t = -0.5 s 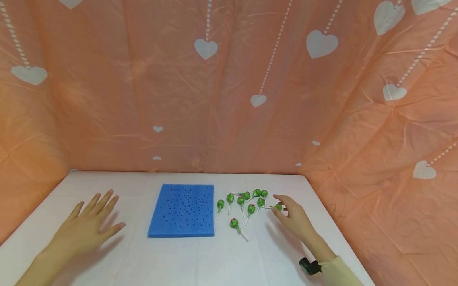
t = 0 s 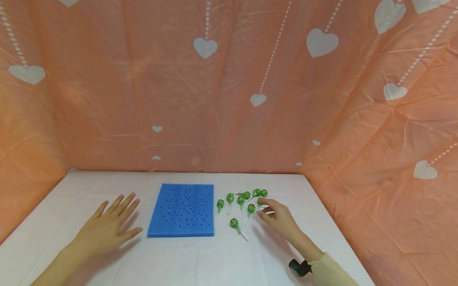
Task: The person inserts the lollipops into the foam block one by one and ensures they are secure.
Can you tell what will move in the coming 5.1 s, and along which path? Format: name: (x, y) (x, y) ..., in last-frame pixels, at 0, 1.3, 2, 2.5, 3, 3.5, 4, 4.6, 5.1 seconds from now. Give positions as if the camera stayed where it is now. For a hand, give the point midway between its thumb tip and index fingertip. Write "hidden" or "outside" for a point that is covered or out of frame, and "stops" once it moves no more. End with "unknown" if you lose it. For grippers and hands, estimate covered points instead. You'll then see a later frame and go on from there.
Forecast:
green-wrapped lollipop: (235, 225) (234, 224) (234, 225) (231, 215) (220, 201) (207, 191) (192, 186) (176, 186) (172, 187)
left hand: (137, 215) (157, 221) unknown
right hand: (255, 208) (230, 223) (230, 222) (227, 212) (217, 201) (203, 191) (189, 185) (174, 186) (168, 186)

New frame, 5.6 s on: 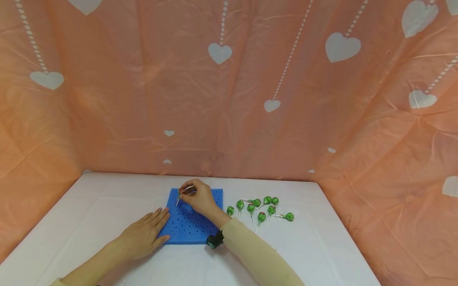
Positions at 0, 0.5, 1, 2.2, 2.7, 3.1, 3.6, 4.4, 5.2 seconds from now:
right hand: (177, 192) (177, 191) (172, 197) (186, 192) (211, 189) (227, 194) (230, 205) (227, 209) (227, 205)

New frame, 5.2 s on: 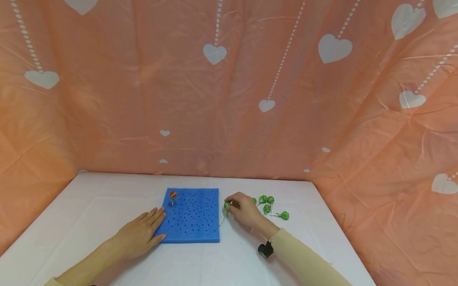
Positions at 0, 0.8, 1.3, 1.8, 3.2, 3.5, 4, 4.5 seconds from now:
green-wrapped lollipop: (227, 207) (220, 199) (210, 195) (197, 192) (182, 192) (181, 192) (179, 195) (179, 196)
right hand: (223, 204) (216, 197) (206, 193) (193, 191) (178, 192) (177, 192) stops

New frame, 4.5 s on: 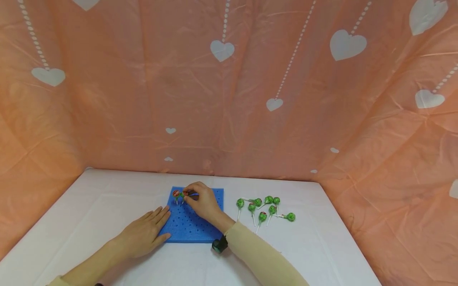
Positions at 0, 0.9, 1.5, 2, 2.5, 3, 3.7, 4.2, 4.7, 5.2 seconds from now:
green-wrapped lollipop: (240, 204) (240, 204) (240, 204) (240, 204) (240, 204) (240, 204) (239, 204) (239, 202) (236, 197) (228, 193)
right hand: (180, 194) (187, 192) (215, 190) (235, 190) (238, 198) (237, 200) (236, 200) (236, 198) (233, 195) (225, 192)

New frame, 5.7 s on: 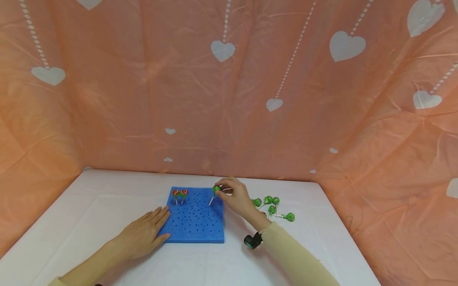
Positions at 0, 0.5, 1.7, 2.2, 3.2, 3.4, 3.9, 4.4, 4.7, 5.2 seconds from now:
green-wrapped lollipop: (216, 191) (206, 190) (195, 193) (192, 196) stops
right hand: (212, 189) (202, 189) (191, 192) (187, 195) (194, 194) (202, 193) (226, 194) (248, 198) (257, 202) (260, 211)

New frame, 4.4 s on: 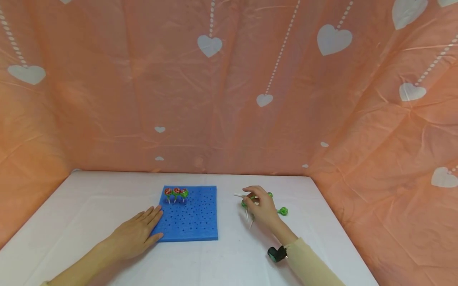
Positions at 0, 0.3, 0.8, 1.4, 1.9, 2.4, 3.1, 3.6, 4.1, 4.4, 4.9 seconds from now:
green-wrapped lollipop: (255, 213) (255, 213) (255, 213) (255, 212) (255, 211) (255, 205) (242, 197) (229, 191) (217, 187) (211, 188) (203, 187)
right hand: (241, 195) (250, 199) (253, 207) (252, 210) (253, 209) (253, 203) (239, 196) (226, 190) (213, 186) (208, 185) (199, 185)

